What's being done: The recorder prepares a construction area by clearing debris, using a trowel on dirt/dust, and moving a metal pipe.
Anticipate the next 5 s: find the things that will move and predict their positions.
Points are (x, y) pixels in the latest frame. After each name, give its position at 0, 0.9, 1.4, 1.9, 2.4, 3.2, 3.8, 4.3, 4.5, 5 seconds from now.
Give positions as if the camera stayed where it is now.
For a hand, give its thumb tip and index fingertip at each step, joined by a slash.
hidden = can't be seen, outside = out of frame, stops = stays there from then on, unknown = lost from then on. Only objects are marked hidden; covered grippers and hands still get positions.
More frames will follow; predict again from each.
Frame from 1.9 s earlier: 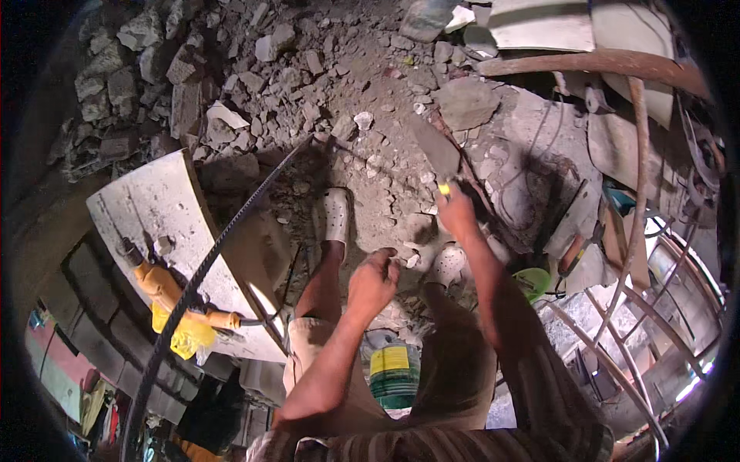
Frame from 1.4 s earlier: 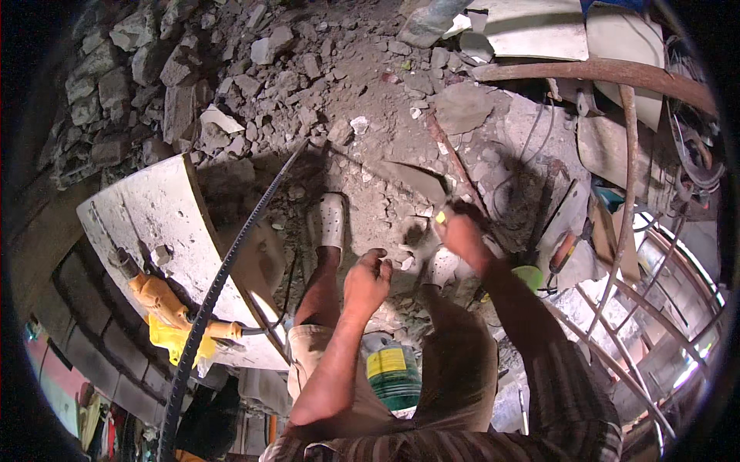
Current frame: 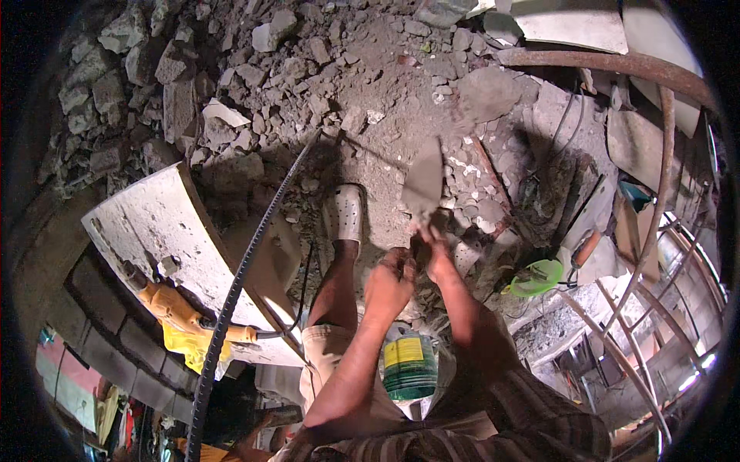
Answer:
steel trowel with yellow and black handle: (423, 189) (371, 199) (402, 157) (354, 116) (400, 188) (354, 171) (409, 162) (349, 178) (327, 170) (365, 203)
left hand: (404, 267)/(400, 258) (402, 255)/(399, 250) (398, 255)/(395, 251) (400, 257)/(395, 251) (385, 242)/(384, 238) (389, 248)/(389, 246) (392, 255)/(394, 251) (376, 255)/(378, 253) (362, 251)/(367, 252) (365, 245)/(370, 249)
right hand: (412, 235)/(411, 228) (387, 227)/(390, 220) (412, 192)/(412, 198) (364, 141)/(369, 146) (411, 247)/(413, 233) (389, 205)/(391, 207) (427, 198)/(436, 192) (365, 212)/(372, 200) (328, 201)/(335, 191) (384, 249)/(384, 239)

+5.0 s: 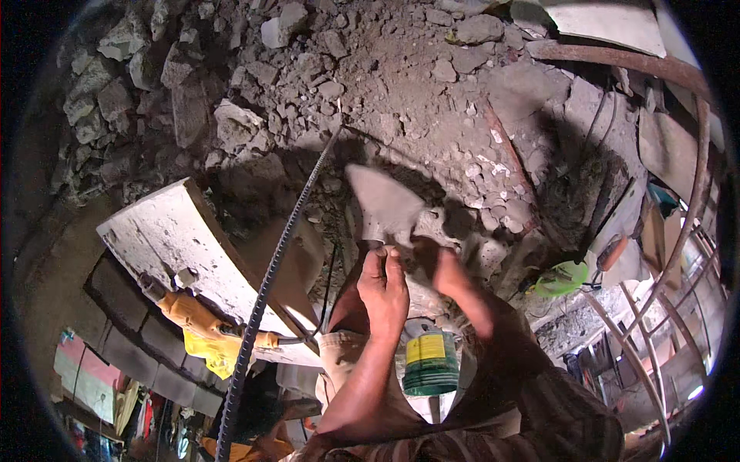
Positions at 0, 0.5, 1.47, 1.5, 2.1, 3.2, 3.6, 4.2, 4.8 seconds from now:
steel trowel with yellow and black handle: (390, 204) (314, 122) (389, 115) (389, 117) (370, 113) (369, 120) (387, 111) (392, 61) (382, 79)
left hand: (390, 255)/(395, 258) (401, 259)/(404, 263) (412, 256)/(414, 256) (414, 256)/(416, 256) (425, 257)/(428, 256) stops
right hand: (409, 253)/(409, 242) (344, 166)/(349, 156) (411, 153)/(410, 146) (413, 149)/(413, 144) (400, 151)/(402, 141) (410, 152)/(407, 145) (416, 152)/(405, 123) (399, 124)/(399, 92) (417, 130)/(405, 96)

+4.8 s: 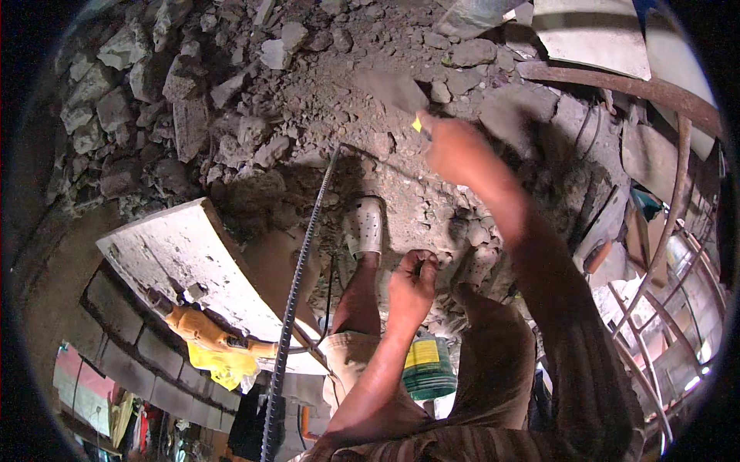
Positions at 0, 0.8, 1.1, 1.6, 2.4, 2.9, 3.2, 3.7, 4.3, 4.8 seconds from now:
steel trowel with yellow and black handle: (399, 95) (369, 133) (386, 85) (397, 65) (325, 87) (282, 106) (364, 45) (350, 71) (390, 99) (350, 214)
left hand: (436, 261)/(438, 257) (446, 264)/(445, 261) (452, 264)/(451, 262) (441, 266)/(445, 262) (446, 266)/(446, 260) (451, 266)/(450, 257) (440, 267)/(441, 265) (441, 265)/(441, 262) (438, 259)/(439, 256) (456, 292)/(450, 288)
right hand: (431, 145)/(420, 111) (411, 187)/(406, 145) (390, 135)/(389, 113) (406, 120)/(406, 91) (373, 33)/(374, 28) (330, 149)/(304, 119) (379, 101)/(373, 72) (383, 133)/(371, 93) (408, 175)/(412, 143) (374, 227)/(384, 227)

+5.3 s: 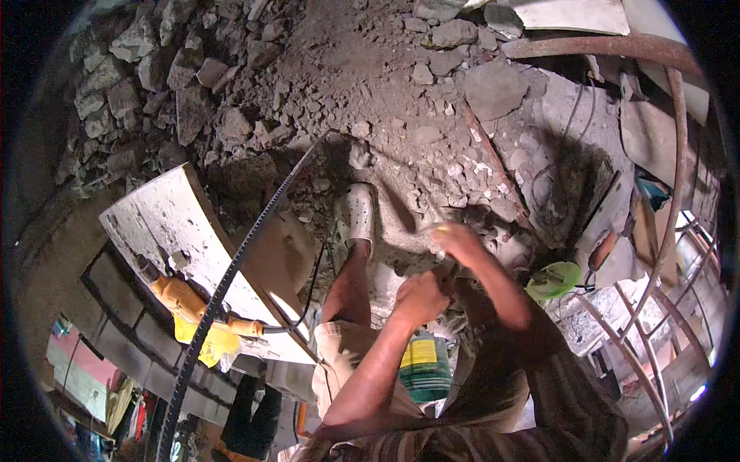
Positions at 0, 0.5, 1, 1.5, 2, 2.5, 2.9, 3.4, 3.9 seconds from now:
steel trowel with yellow and black handle: (402, 215) (452, 193) (385, 188) (323, 200) (400, 139) (335, 103) (294, 100) (368, 101) (418, 137)
left hand: (446, 292)/(441, 280) (444, 294)/(441, 281) (445, 295)/(439, 289) (443, 305)/(439, 303) (433, 310)/(430, 299) (446, 297)/(444, 283) (441, 294)/(435, 286) (443, 290)/(443, 278) (452, 287)/(444, 277)
right hand: (433, 227)/(438, 229) (463, 212)/(467, 217) (419, 224)/(422, 209) (355, 223)/(357, 209) (427, 172)/(433, 164) (357, 147)/(362, 136) (338, 122)/(341, 122) (398, 124)/(401, 125) (448, 180)/(452, 166)

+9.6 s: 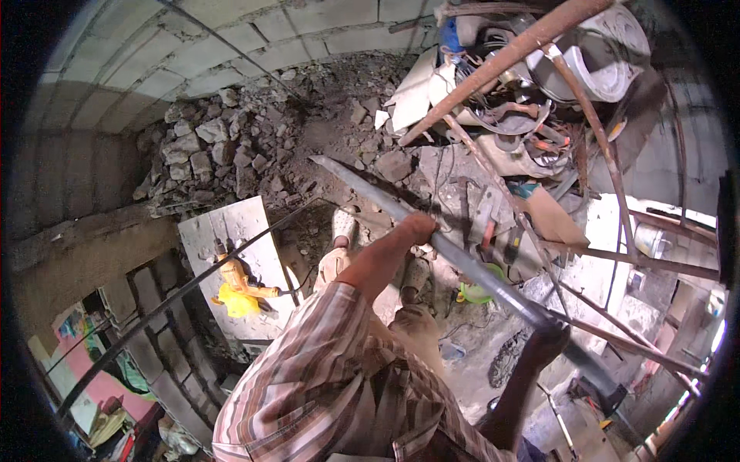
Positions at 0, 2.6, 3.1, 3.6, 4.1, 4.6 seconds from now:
long gray metal pipe with flattened tip: (480, 275) (449, 283) (457, 288) (536, 258) (508, 247) (513, 278)
left hand: (423, 238)/(429, 233) (430, 252)/(430, 249) (408, 248)/(413, 242) (439, 238)/(457, 218) (407, 200)/(404, 190) (425, 239)/(435, 228)
right hand: (553, 326)/(560, 320) (518, 342)/(516, 339) (531, 342)/(525, 337) (676, 360)/(680, 343) (623, 311)/(629, 293) (637, 333)/(636, 320)

